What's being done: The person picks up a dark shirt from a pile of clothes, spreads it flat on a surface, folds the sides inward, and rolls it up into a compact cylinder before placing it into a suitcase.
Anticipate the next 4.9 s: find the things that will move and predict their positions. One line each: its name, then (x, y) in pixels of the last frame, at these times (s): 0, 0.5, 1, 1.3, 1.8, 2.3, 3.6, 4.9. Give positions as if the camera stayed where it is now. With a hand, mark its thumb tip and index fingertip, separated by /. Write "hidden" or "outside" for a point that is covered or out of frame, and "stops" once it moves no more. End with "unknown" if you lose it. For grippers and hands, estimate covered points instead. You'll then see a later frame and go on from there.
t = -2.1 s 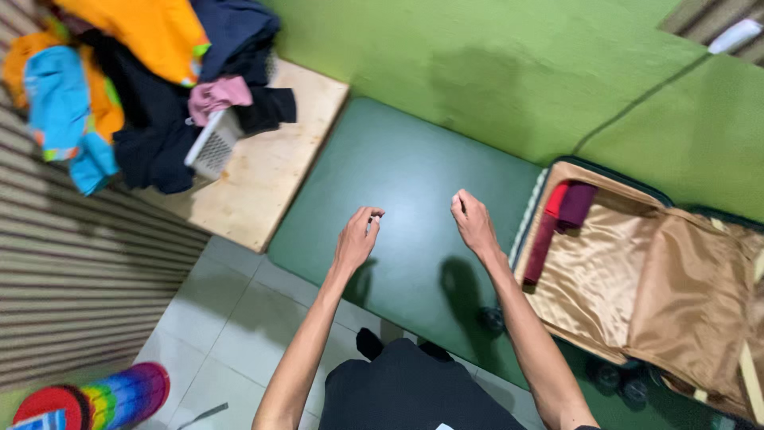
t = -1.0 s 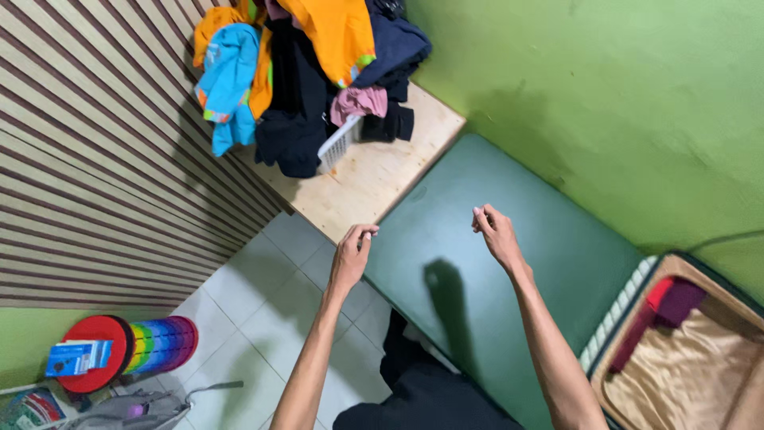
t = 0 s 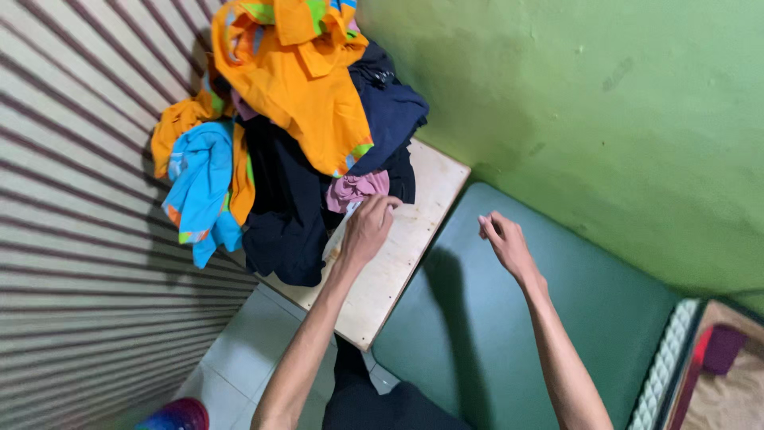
dark T-shirt with white print: (376, 68) (376, 68) (376, 68) (376, 68) (386, 67) (408, 66) (512, 214) (488, 262)
orange shirt with green and blue trim: (292, 74) (292, 74) (295, 45) (282, 31) (290, 28) (304, 32) (318, 38) (318, 38)
left hand: (389, 210)/(395, 204) (355, 138)/(362, 119) (326, 82)/(323, 77) (297, 71)/(301, 67) (302, 63)/(299, 66) (319, 50)/(309, 32) (461, 222)/(475, 157) (514, 239)/(520, 229)
right hand: (482, 219)/(487, 233) (424, 163)/(429, 158) (402, 93)/(421, 67) (386, 78)/(409, 39) (407, 70)/(401, 77) (487, 77)/(471, 80) (586, 196)/(572, 204) (533, 246)/(548, 241)

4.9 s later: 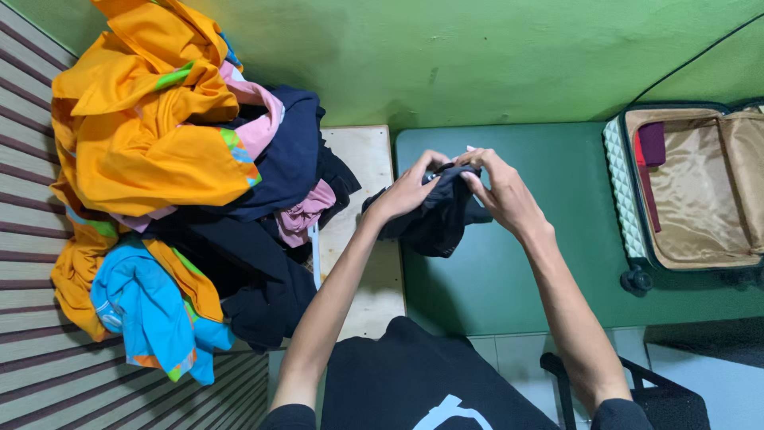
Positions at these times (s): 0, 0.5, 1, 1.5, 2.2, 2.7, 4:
dark T-shirt with white print: (438, 213) (453, 213) (467, 205) (560, 184) (652, 167) (662, 182) (508, 223)
left hand: (447, 176)/(446, 164) (436, 195)/(445, 182) (430, 172)/(447, 146) (494, 240)/(475, 219) (472, 198)/(470, 190) (482, 188)/(470, 168) (404, 298)/(416, 282)
right hand: (462, 176)/(472, 165) (488, 168)/(509, 159) (520, 196)/(513, 208) (645, 139)/(615, 127) outside outside (615, 262)/(613, 273)

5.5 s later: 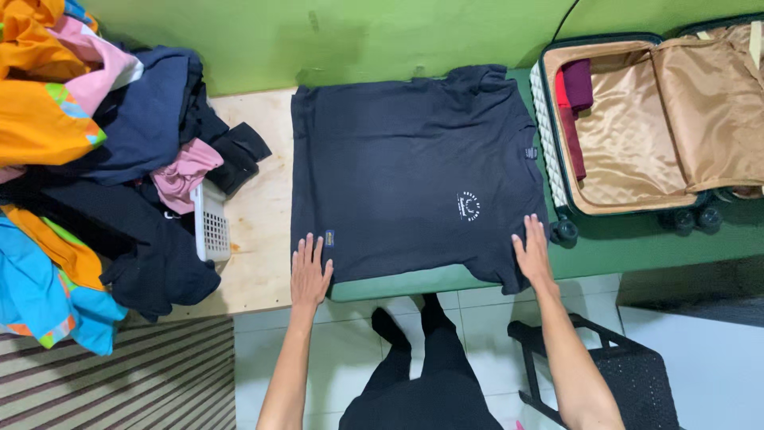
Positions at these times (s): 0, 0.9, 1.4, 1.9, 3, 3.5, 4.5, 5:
left hand: (330, 261)/(318, 237) (377, 274)/(371, 259) (485, 263)/(474, 256) (491, 265)/(482, 274) (349, 271)/(334, 251) (321, 280)/(300, 262) (314, 265)/(293, 246) (318, 252)/(302, 231)
right hand: (515, 231)/(528, 211) (525, 256)/(541, 261) (535, 254)/(541, 258) (541, 258)/(544, 251) (510, 241)/(516, 218) (492, 250)/(505, 218) (488, 255)/(501, 228) (495, 227)/(503, 214)

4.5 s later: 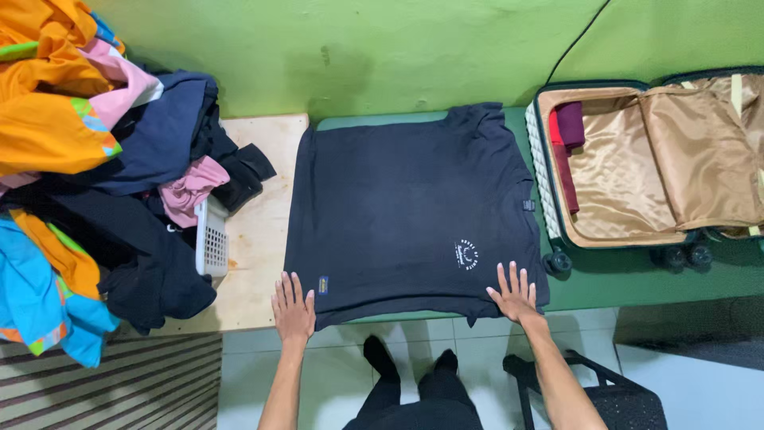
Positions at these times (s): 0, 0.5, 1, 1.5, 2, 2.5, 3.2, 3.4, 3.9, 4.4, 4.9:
left hand: (311, 293)/(292, 273) (317, 280)/(301, 258) (330, 216)/(313, 197) (323, 213)/(307, 195) (322, 146)/(324, 126) (311, 145)/(318, 125) (319, 144)/(319, 130) (316, 138)/(310, 126) (306, 130)/(296, 124) (299, 137)/(292, 129) (301, 139)/(297, 143)
right hand: (486, 289)/(499, 262) (493, 260)/(500, 248) (496, 201)/(499, 185) (492, 203)/(497, 183) (478, 107)/(474, 92) (465, 118)/(464, 96) (463, 112)/(470, 99) (469, 110)/(477, 98) (478, 87)/(491, 84) (492, 108)/(511, 108) (506, 118)/(514, 124)

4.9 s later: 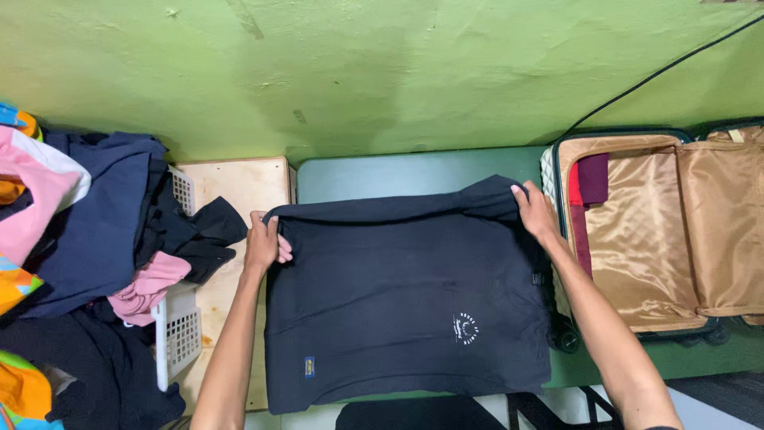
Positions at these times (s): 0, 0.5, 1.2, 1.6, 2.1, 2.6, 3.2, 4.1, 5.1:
dark T-shirt with white print: (406, 296) (409, 287) (406, 317) (403, 313) (407, 315) (405, 315) (408, 318) (407, 316) (408, 325)
left hand: (275, 216)/(271, 218) (272, 206)/(271, 205) (279, 267)/(261, 263) (278, 261)/(277, 267) (283, 255)/(281, 260) (275, 261)/(276, 262) (277, 259)/(270, 271) (272, 270)/(270, 270) (264, 312)/(263, 311)
right hand: (514, 187)/(522, 191) (505, 158)/(514, 159) (517, 263)/(525, 270) (515, 240)/(534, 237) (513, 231)/(528, 241) (528, 235)/(547, 231) (523, 229)/(534, 232) (534, 245)/(546, 241) (548, 298)/(560, 297)

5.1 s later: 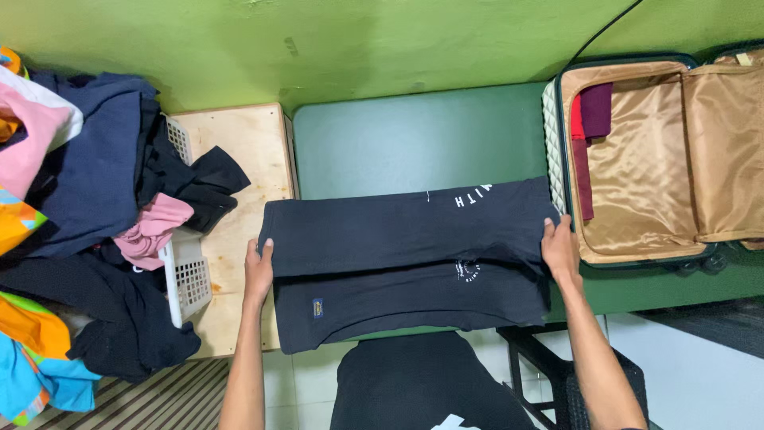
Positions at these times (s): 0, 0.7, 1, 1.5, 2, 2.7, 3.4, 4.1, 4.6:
dark T-shirt with white print: (411, 260) (409, 265) (412, 264) (408, 260) (402, 226) (394, 163) (392, 175) stops
left hand: (270, 242)/(269, 243) (281, 268)/(265, 265) (283, 236)/(275, 214) (286, 213)/(281, 201) (271, 173)/(264, 168) (258, 116)/(248, 102) (285, 207)/(284, 181) (273, 195)/(264, 198) (273, 187)/(274, 204)
right hand: (549, 223)/(560, 223) (529, 247)/(552, 245) (529, 217)/(537, 207) (532, 187)/(529, 179) (528, 150)/(528, 139) (505, 85)/(513, 69) (467, 174)/(472, 159) (512, 182)/(518, 185) (497, 183)/(517, 184)

